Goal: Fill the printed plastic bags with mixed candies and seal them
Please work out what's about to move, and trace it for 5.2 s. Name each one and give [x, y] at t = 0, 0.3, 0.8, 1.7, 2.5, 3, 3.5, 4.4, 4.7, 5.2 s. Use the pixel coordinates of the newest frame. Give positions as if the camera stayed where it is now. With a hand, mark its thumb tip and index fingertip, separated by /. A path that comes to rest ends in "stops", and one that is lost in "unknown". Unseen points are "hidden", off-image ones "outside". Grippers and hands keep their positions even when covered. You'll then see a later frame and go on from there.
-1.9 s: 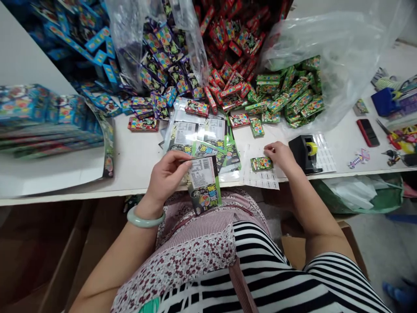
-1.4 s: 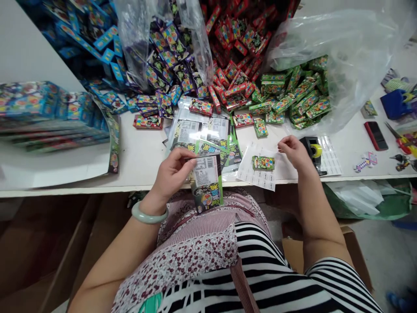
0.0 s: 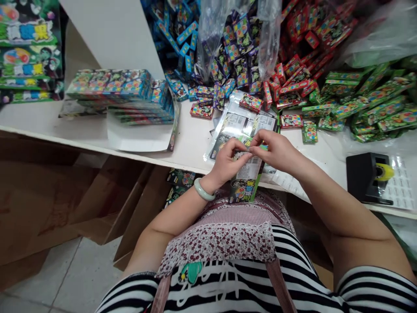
printed black and green candy bag: [246, 178] [250, 177] [231, 149] [230, 151] [228, 151] [229, 156] [230, 153] [223, 147] [223, 148] [220, 147]
green candy pack: [309, 132] [309, 132] [308, 131] [312, 133] [266, 144] [261, 161] [266, 151] hidden hidden hidden
red candy pack: [291, 121] [291, 121] [291, 121] [291, 121] [291, 121] [291, 121] [291, 121] [295, 122] [281, 130] [266, 144]
left hand: [251, 153]/[243, 152] [253, 157]/[249, 150] [206, 128]/[203, 129] [230, 166]/[243, 142] [232, 167]/[235, 131] [232, 172]/[238, 139] [236, 170]/[237, 135] [230, 163]/[227, 130] [230, 164]/[225, 130] [226, 163]/[220, 129]
right hand: [250, 149]/[253, 148] [248, 153]/[249, 150] [308, 132]/[314, 135] [300, 138]/[319, 133] [271, 160]/[260, 138] [273, 172]/[253, 159] [262, 165]/[252, 143] [300, 124]/[295, 120] [286, 125]/[275, 123] [261, 147]/[269, 133]

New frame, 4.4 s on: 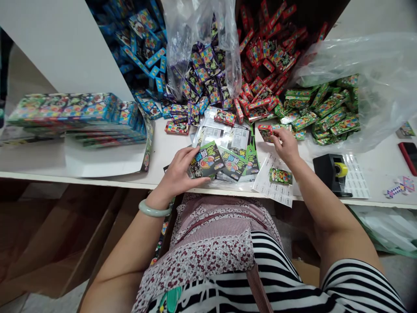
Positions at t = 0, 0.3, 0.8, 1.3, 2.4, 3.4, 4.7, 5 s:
printed black and green candy bag: [200, 163] [200, 164] [197, 163] [203, 169] [195, 168] [176, 164] [192, 166] [186, 165]
red candy pack: [267, 133] [255, 141] [243, 155] [232, 166] hidden hidden hidden hidden
purple candy pack: hidden hidden hidden hidden hidden [208, 130] [216, 161] hidden
left hand: [209, 178]/[202, 147] [208, 179]/[201, 147] [205, 178]/[196, 147] [210, 185]/[203, 150] [206, 182]/[193, 148] [189, 178]/[167, 145] [201, 181]/[184, 149] [198, 180]/[178, 148]
right hand: [270, 135]/[267, 131] [258, 137]/[249, 135] [239, 159]/[245, 145] [239, 177]/[221, 159] [213, 156]/[205, 147] [203, 115]/[206, 111] [211, 159]/[207, 149] [204, 167]/[200, 163]

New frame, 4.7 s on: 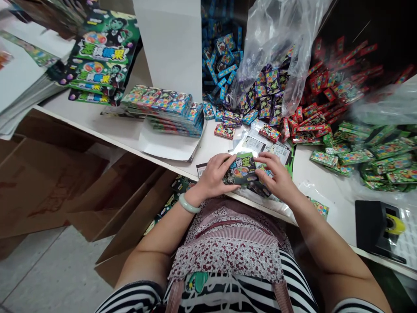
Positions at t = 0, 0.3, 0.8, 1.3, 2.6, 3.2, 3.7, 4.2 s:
printed black and green candy bag: [237, 170] [233, 168] [213, 168] [213, 165] [244, 179] [251, 181] [257, 184] [262, 197]
blue candy pack: [250, 116] [250, 116] [247, 119] [258, 120] [277, 187] [270, 176] hidden hidden
left hand: [240, 186]/[237, 154] [238, 184]/[233, 151] [221, 189]/[210, 150] [220, 183]/[212, 148] [243, 199]/[249, 166] [252, 197]/[249, 165] [267, 198]/[252, 164] [256, 184]/[248, 161]
right hand: [258, 169]/[255, 159] [250, 175]/[245, 170] [247, 126]/[249, 115] [264, 114]/[264, 113] [278, 198]/[267, 179] [260, 198]/[258, 179] [273, 183]/[273, 170] [276, 180]/[283, 174]

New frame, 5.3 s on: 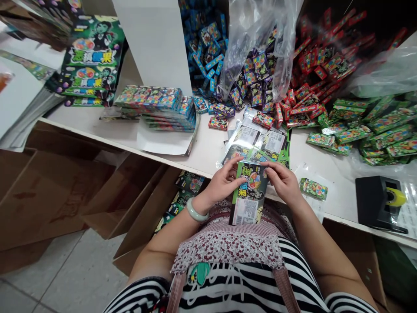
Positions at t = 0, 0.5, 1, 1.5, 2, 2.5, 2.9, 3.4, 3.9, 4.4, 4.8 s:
printed black and green candy bag: [248, 192] [246, 197] [244, 194] [243, 196] [247, 197] [256, 192] [258, 192] [255, 194] [249, 191] [246, 190] [245, 195]
white sticker sheet: [311, 193] [311, 193] [311, 193] [311, 193] [311, 193] [311, 193] [311, 193] [305, 178] [300, 184] stops
left hand: [246, 180]/[244, 160] [239, 165]/[238, 158] [245, 163]/[240, 163] [239, 167]/[239, 168] [242, 172]/[244, 167] [244, 166]/[240, 164] [245, 166]/[241, 163] [250, 167]/[245, 164] [248, 165]/[247, 166] [251, 166]/[244, 163] [240, 193]/[245, 182]
right hand: [267, 169]/[259, 166] [261, 170]/[261, 164] [250, 164]/[257, 165] [256, 175]/[254, 172] [259, 172]/[257, 173] [321, 169]/[317, 165] [316, 174]/[315, 174] [318, 162]/[322, 166] [251, 163]/[259, 165] [246, 161]/[256, 162] [252, 165]/[253, 162]

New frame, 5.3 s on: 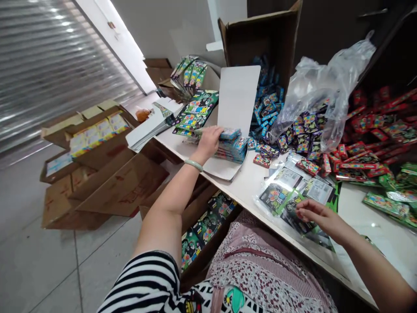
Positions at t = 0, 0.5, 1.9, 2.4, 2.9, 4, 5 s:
printed black and green candy bag: [280, 189] [281, 188] [288, 185] [285, 200] [293, 231] [290, 233] [288, 235]
left hand: [219, 139]/[225, 130] [265, 181]/[266, 166] [274, 185]/[282, 177] [281, 196]/[280, 189] [293, 216]/[292, 196] [299, 203]/[293, 200] [294, 210]/[293, 208]
right hand: [298, 210]/[298, 210] [306, 187]/[305, 182] [302, 183]/[294, 182] [295, 207]/[297, 209] [314, 222]/[324, 204] [307, 207]/[312, 207] [326, 222]/[323, 213]

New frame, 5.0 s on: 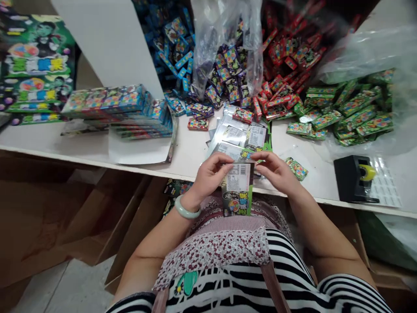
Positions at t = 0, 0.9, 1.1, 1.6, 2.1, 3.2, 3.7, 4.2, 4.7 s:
printed black and green candy bag: [237, 188] [236, 187] [242, 187] [237, 187] [236, 188] [229, 159] [229, 159] [234, 160] [231, 161]
green candy pack: [299, 129] [299, 129] [299, 129] [299, 129] [299, 129] [265, 139] [242, 158] [276, 148] [262, 160]
left hand: [232, 166]/[232, 164] [233, 162]/[231, 161] [238, 164]/[236, 164] [235, 163]/[231, 164] [238, 168]/[235, 160] [227, 157]/[222, 146] [241, 161]/[238, 165] [234, 174]/[242, 148] [235, 179]/[237, 143]
right hand: [260, 164]/[257, 156] [308, 148]/[312, 151] [274, 159]/[277, 159] [233, 159]/[237, 159] [234, 165]/[236, 162] [270, 150]/[269, 140] [250, 168]/[247, 141] [276, 160]/[274, 138] [264, 172]/[257, 151]

